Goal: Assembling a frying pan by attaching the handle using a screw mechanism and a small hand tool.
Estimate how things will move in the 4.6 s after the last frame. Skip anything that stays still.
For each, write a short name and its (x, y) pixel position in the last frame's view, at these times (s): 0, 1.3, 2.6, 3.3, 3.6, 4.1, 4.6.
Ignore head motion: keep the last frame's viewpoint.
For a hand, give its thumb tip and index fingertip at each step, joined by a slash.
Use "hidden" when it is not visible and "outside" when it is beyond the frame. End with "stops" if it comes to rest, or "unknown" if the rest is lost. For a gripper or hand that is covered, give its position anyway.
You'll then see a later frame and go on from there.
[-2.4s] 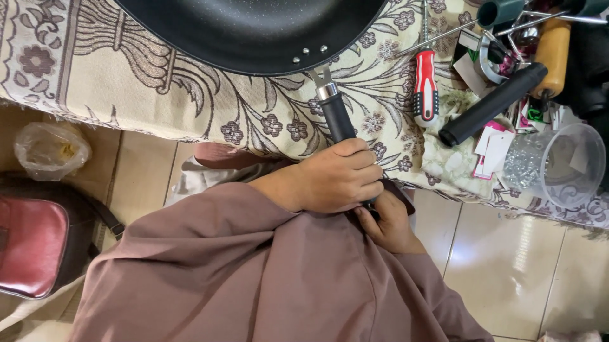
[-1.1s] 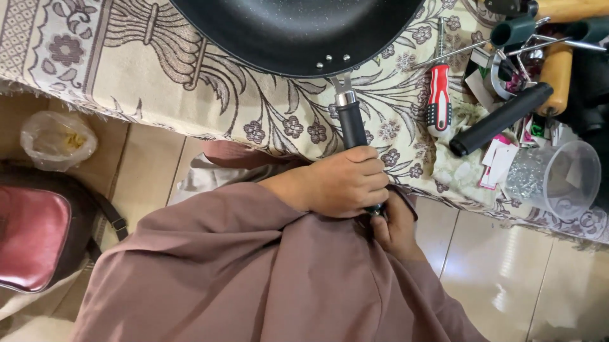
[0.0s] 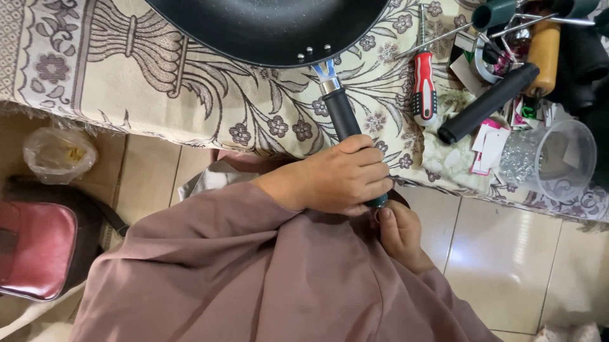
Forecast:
black frying pan with handle: (271, 22) (265, 9) (258, 2) outside outside outside outside
metal ring screw with green end cap: (379, 208) (401, 204) (420, 203) (429, 202) (431, 199) (433, 195) (462, 200)
left hand: (375, 202)/(381, 182) (398, 196)/(404, 180) (421, 194)/(424, 174) (435, 196)/(438, 175) (444, 197)/(442, 173) (398, 175)/(446, 138) (386, 137)/(389, 104)
right hand: (387, 207)/(376, 222) (415, 201)/(391, 223) (436, 200)/(413, 228) (453, 196)/(403, 207) (425, 206)/(438, 196) (441, 197)/(419, 208) (474, 199)/(453, 217)

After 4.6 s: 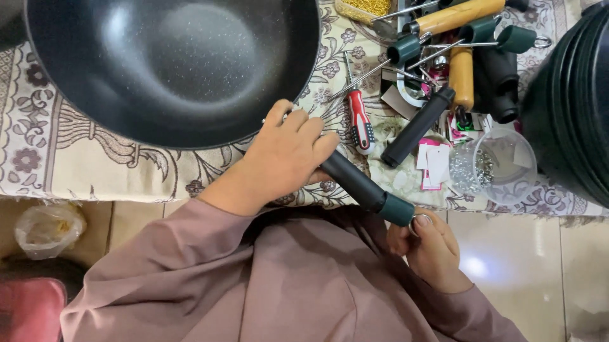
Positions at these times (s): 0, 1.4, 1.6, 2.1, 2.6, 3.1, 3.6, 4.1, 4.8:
black frying pan with handle: (175, 59) (179, 62) (179, 62) (177, 59) (174, 48) (171, 45) (175, 48) (178, 50) (176, 52)
left hand: (331, 171)/(321, 144) (396, 206)/(391, 194) (389, 211)/(398, 189) (405, 223)/(410, 192) (404, 220)/(402, 192) (394, 224)/(403, 190) stops
right hand: (418, 218)/(407, 238) (403, 240)/(421, 217) (407, 220)/(416, 210) (423, 210)/(414, 236) (394, 238)/(415, 217) (425, 214)/(396, 226) (421, 221)/(399, 224) (395, 244)/(416, 210) (393, 241)/(413, 210)

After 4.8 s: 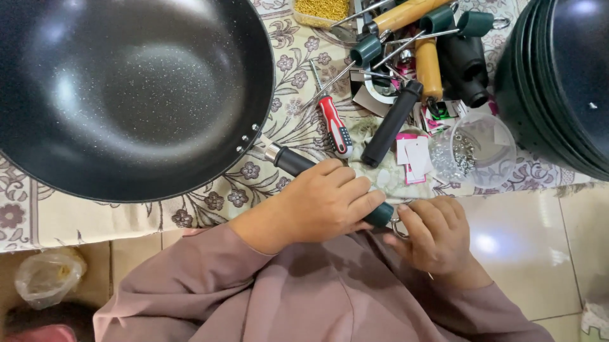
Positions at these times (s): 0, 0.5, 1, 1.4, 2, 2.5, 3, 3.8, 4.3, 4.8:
left hand: (379, 227)/(379, 191) (375, 227)/(373, 190) (373, 225)/(374, 191) (373, 227)/(371, 192) (370, 227)/(370, 194) stops
right hand: (384, 240)/(398, 206) (383, 240)/(387, 195) (403, 211)/(388, 235) (374, 233)/(390, 207) (385, 242)/(394, 201) (374, 238)/(386, 210) (391, 232)/(378, 205) (374, 239)/(391, 214) (391, 216)/(379, 230) (367, 234)/(383, 209)

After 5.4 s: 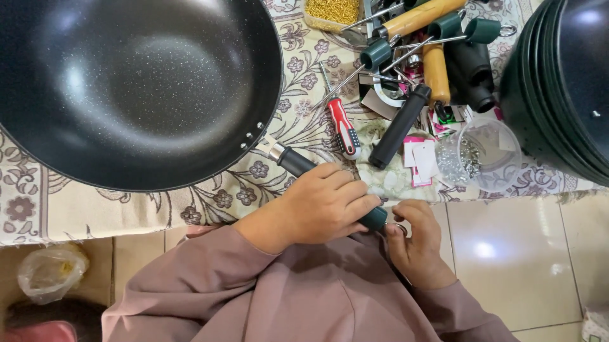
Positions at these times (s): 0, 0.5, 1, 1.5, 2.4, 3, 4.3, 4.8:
left hand: (373, 228)/(374, 197) (370, 226)/(372, 197) (371, 226)/(370, 197) (371, 226)/(371, 197) (370, 221)/(369, 201) (364, 224)/(365, 201) stops
right hand: (391, 225)/(393, 209) (395, 218)/(382, 227) (387, 224)/(379, 220) (385, 227)/(384, 214) (370, 238)/(390, 221) (392, 223)/(372, 230) (379, 227)/(369, 239) (383, 227)/(367, 221)

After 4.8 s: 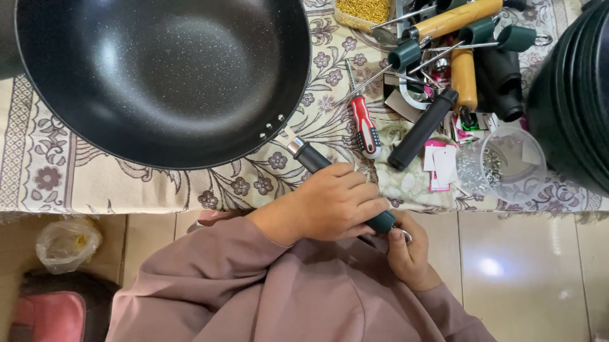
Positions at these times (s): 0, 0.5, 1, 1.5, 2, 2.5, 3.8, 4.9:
right hand: (397, 229)/(380, 222) (395, 229)/(381, 222) (393, 230)/(380, 220) (397, 243)/(405, 224) (392, 242)/(395, 217) (374, 233)/(390, 224) (407, 239)/(395, 211) (389, 242)/(386, 222)

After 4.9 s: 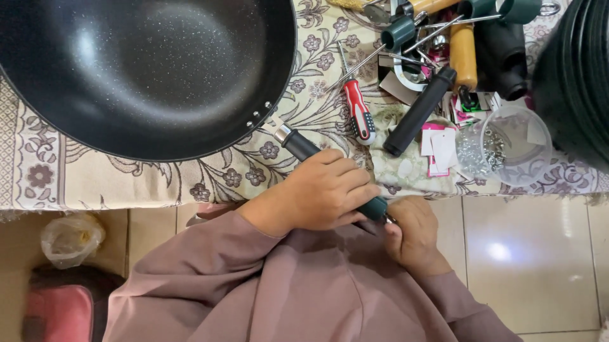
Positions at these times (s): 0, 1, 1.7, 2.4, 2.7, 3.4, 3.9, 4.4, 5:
right hand: (385, 230)/(382, 209) (390, 220)/(383, 218) (374, 227)/(388, 201) (391, 216)/(377, 226) (393, 235)/(392, 204) (374, 224)/(385, 209) (399, 214)/(379, 221) (399, 218)/(381, 215) (393, 218)/(377, 212)

